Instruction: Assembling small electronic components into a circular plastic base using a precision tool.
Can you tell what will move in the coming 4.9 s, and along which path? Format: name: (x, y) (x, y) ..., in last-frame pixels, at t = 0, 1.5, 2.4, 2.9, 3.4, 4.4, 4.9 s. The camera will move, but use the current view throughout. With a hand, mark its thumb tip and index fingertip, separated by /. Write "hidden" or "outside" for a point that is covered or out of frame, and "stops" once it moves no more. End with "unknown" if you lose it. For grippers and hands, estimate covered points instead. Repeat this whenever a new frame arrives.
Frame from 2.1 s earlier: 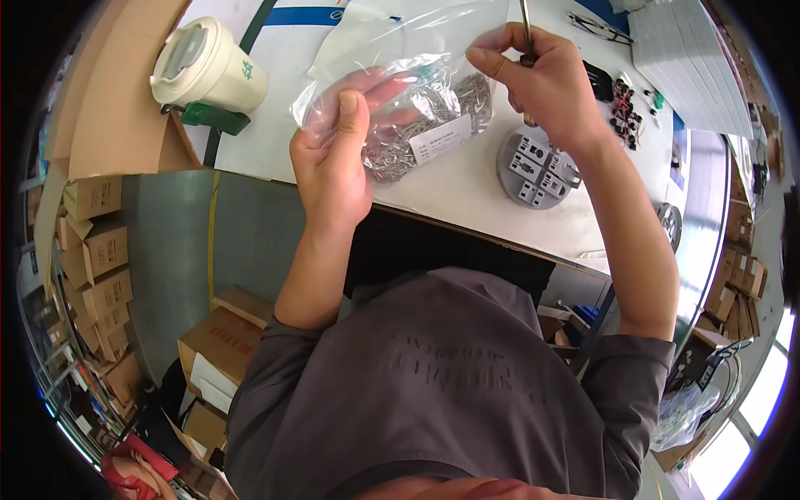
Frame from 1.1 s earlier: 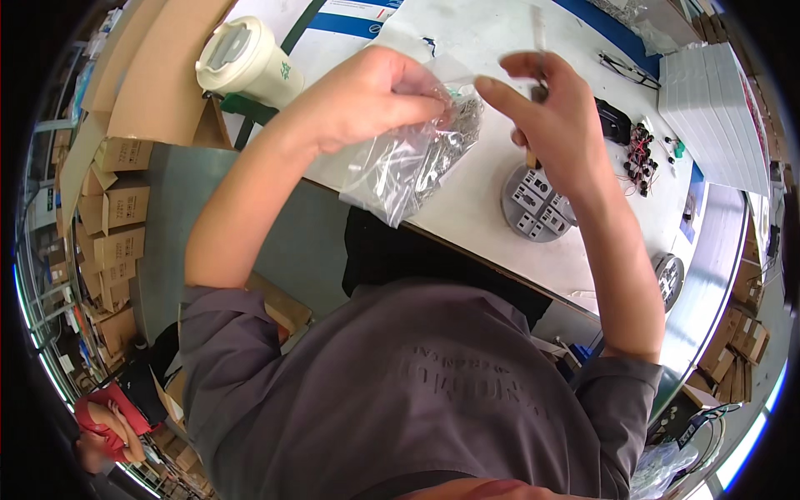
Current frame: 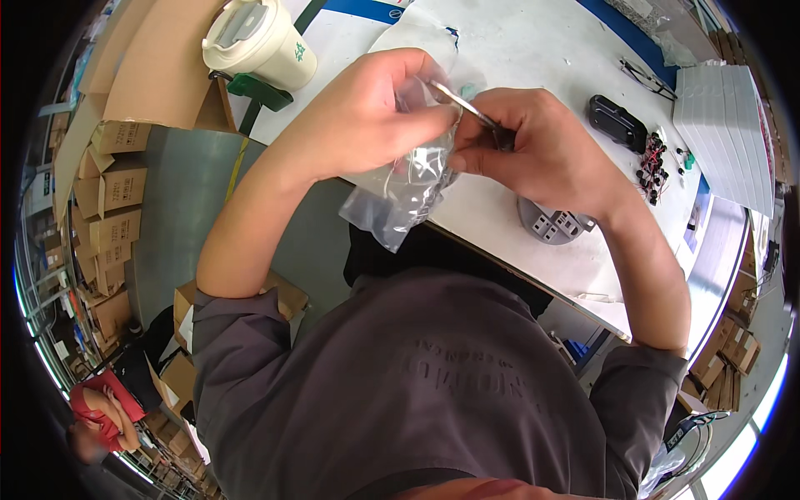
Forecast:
clear plastic bag of metal clips: (406, 175) (442, 130) (407, 147) (433, 106) (459, 106) (631, 77) (626, 88)
small flat screwdriver: (481, 119) (534, 62) (449, 112) (539, 129) hidden hidden hidden
black glasses case: (618, 124) (618, 124) (618, 124) (618, 124) (635, 112) (679, 200) (679, 200)
left hand: (437, 118)/(442, 116) (449, 70)/(417, 71) (437, 101)/(418, 107) (442, 57)/(441, 59) (423, 56)/(453, 47) (570, 24)/(580, 32) (612, 77)/(610, 56)
right hand: (467, 169)/(464, 160) (507, 102)/(524, 102) (452, 151)/(456, 145) (507, 136)/(503, 118) (636, 139)/(647, 103) (649, 101)/(652, 86) (645, 120)/(649, 95)

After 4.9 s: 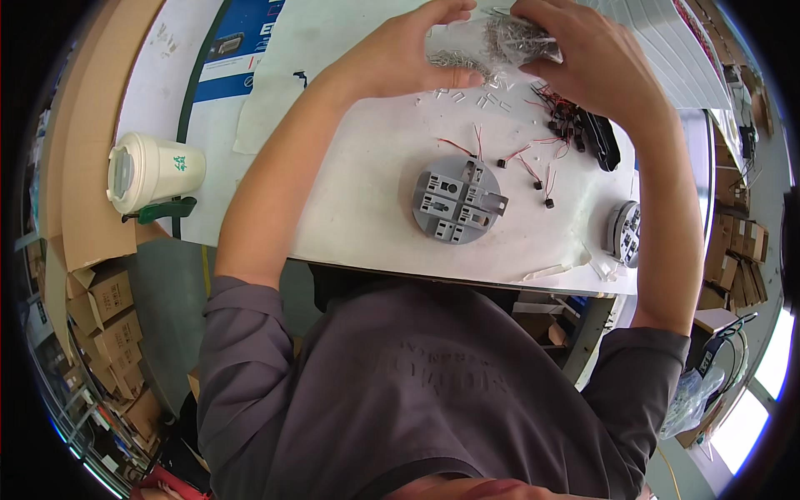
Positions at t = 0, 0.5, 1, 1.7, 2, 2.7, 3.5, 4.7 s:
clear plastic bag of metal clips: (500, 41) (498, 59) (504, 54) (499, 56) (491, 55) (504, 46) (504, 41) outside
small flat screwdriver: hidden (484, 36) (503, 27) (555, 30) (541, 29) (569, 26) hidden (592, 47)
left hand: (473, 39)/(473, 15) (438, 2)/(468, 21) (458, 37)/(470, 53) (456, 41)/(483, 42) (407, 11)/(488, 46) (431, 31)/(485, 45) (475, 82)/(481, 25) outside
right hand: (536, 66)/(532, 37) (530, 77)/(510, 36) (523, 78)/(508, 35) (538, 76)/(537, 31) (534, 65)/(534, 26) (543, 62)/(547, 28) (558, 41)/(567, 34) outside/(555, 9)

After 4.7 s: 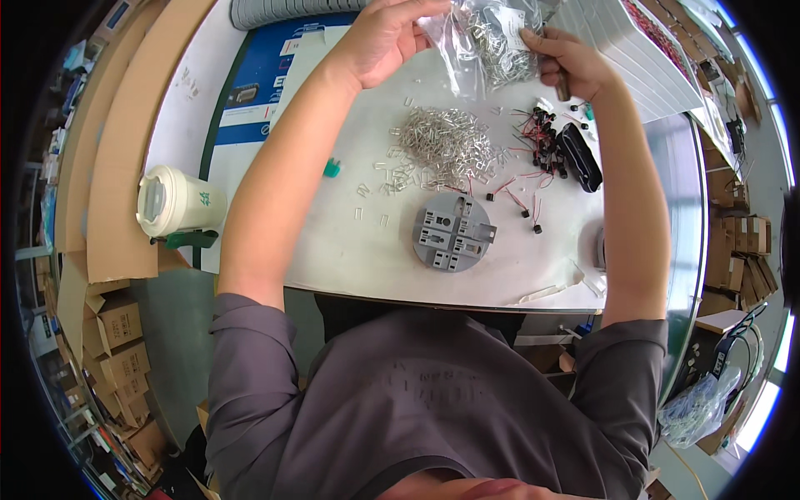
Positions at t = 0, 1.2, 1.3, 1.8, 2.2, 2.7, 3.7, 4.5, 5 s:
clear plastic bag of metal clips: (488, 44) (464, 10) (464, 10) hidden hidden hidden hidden hidden hidden
small flat screwdriver: (561, 77) (570, 196) (580, 199) (513, 237) (529, 234) (524, 222) (511, 196) (473, 277) (503, 280)
round gray plastic base: (452, 231) (452, 231) (452, 231) (446, 231) (446, 260) (452, 256) (457, 254) (454, 256) (461, 262)
green plug: (331, 167) (331, 167) (331, 167) (331, 167) (331, 167) (331, 167) (448, 237) (445, 235) hidden
left hand: (448, 2)/(461, 6) outside outside (428, 284)/(431, 214) (450, 292)/(463, 239) (356, 228)/(357, 206) (442, 252)/(451, 229) (443, 248)/(451, 226) (448, 241)/(462, 227)
right hand: (519, 37)/(526, 48) (541, 181)/(524, 168) (547, 195)/(535, 182) (487, 254)/(487, 230) (490, 252)/(491, 231) (438, 202)/(432, 190) (484, 226)/(486, 207) (478, 254)/(482, 237) (505, 248)/(513, 230)

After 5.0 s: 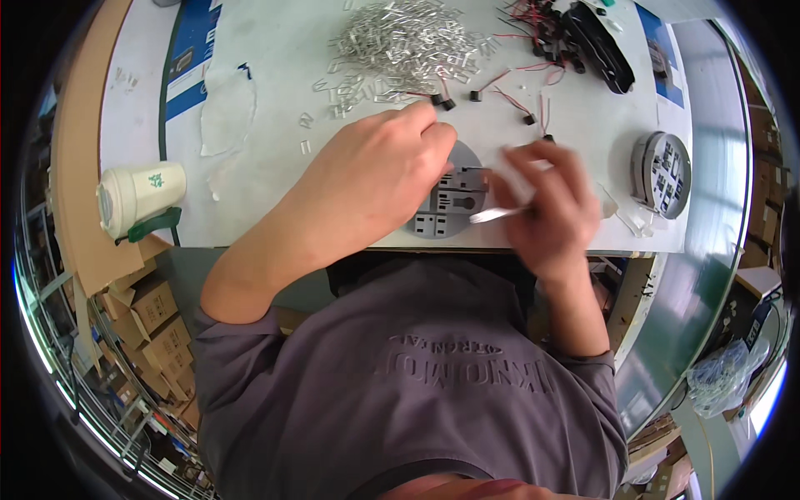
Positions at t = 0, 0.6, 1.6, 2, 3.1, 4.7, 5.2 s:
small flat screwdriver: (506, 214) (591, 194) (549, 239) (528, 225) (545, 254) (462, 186) (441, 186)
round gray plastic base: (446, 191) hidden (433, 174) (439, 183) (442, 193) (462, 178) (461, 179)
small black component with red wires: (548, 137) (520, 187) (474, 219) (476, 197) hidden hidden hidden
left hand: (426, 165)/(440, 144) (479, 190)/(513, 157) (445, 239)/(446, 225) (432, 197)/(429, 192) (447, 217)/(459, 141) (441, 226)/(453, 117) (441, 226)/(454, 119)
right hand: (508, 169)/(515, 145) (514, 204)/(519, 177) (470, 232)/(469, 213) (497, 212)/(489, 196) (532, 195)/(494, 222) (522, 212)/(474, 185) (514, 208)/(463, 178)

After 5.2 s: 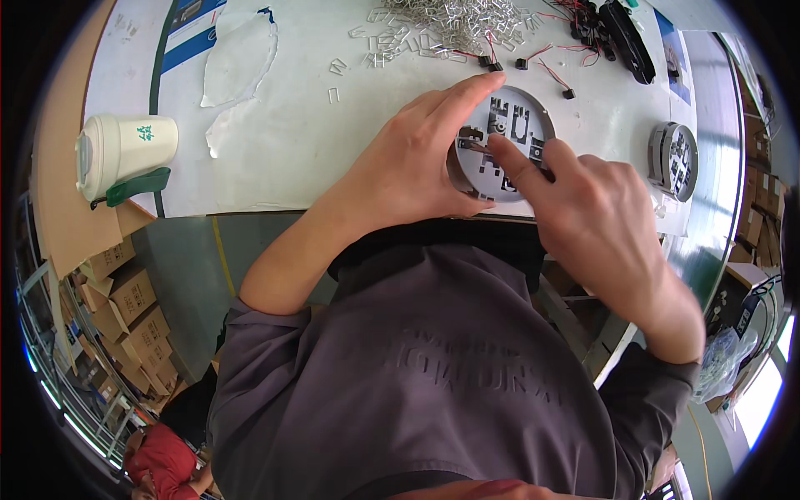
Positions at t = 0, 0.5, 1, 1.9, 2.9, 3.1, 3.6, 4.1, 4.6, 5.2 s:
small flat screwdriver: (482, 150) (484, 148) hidden hidden hidden hidden hidden outside outside outside
round gray plastic base: (502, 144) (505, 143) (496, 135) (676, 156) hidden hidden hidden hidden hidden hidden
short stack of assembled gray bases: (674, 161) (674, 161) (674, 161) (679, 159) (714, 336) stops
tall stack of gray bases: hidden hidden hidden hidden hidden hidden hidden outside (236, 100) (236, 100)
round gray plastic base: hidden hidden hidden hidden hidden hidden hidden hidden (198, 105) (171, 112)
left hand: (473, 194)/(505, 82) (472, 194)/(504, 82) (450, 167)/(454, 80) (443, 143)/(459, 122) outside unknown
right hand: (554, 177)/(507, 142) (566, 171)/(515, 134) (504, 206)/(499, 175) (653, 197)/(691, 146) (759, 175)/(760, 163) outside outside outside outside outside

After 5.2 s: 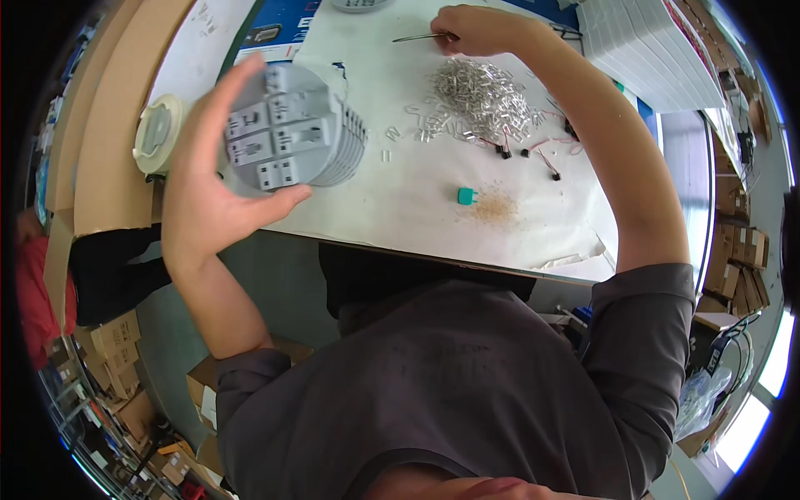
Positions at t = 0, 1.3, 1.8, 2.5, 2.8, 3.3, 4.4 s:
small flat screwdriver: (431, 36) (540, 198) (518, 239) (534, 264) (563, 178) (590, 229) (561, 248)
green plug: (465, 196) (502, 220) (494, 210) (508, 210) (514, 209) hidden (520, 193)
small black component with red wires: (556, 176) (556, 176) (556, 176) (556, 176) (559, 176) (555, 221) (533, 240)
round gray plastic base: (278, 127) (508, 235) (496, 228) (503, 249) (498, 237) (521, 244) (521, 244)
left hand: (302, 193)/(267, 65) (492, 235)/(495, 215) (480, 224)/(485, 204) (498, 214)/(516, 205) (500, 214)/(516, 198) (529, 227)/(538, 207) (503, 234)/(498, 233)
right hand: (444, 50)/(442, 47) (525, 213)/(533, 217) (524, 232)/(532, 224) (530, 230)/(538, 219) (555, 190)/(559, 175) (540, 235)/(546, 214) (531, 245)/(534, 230)

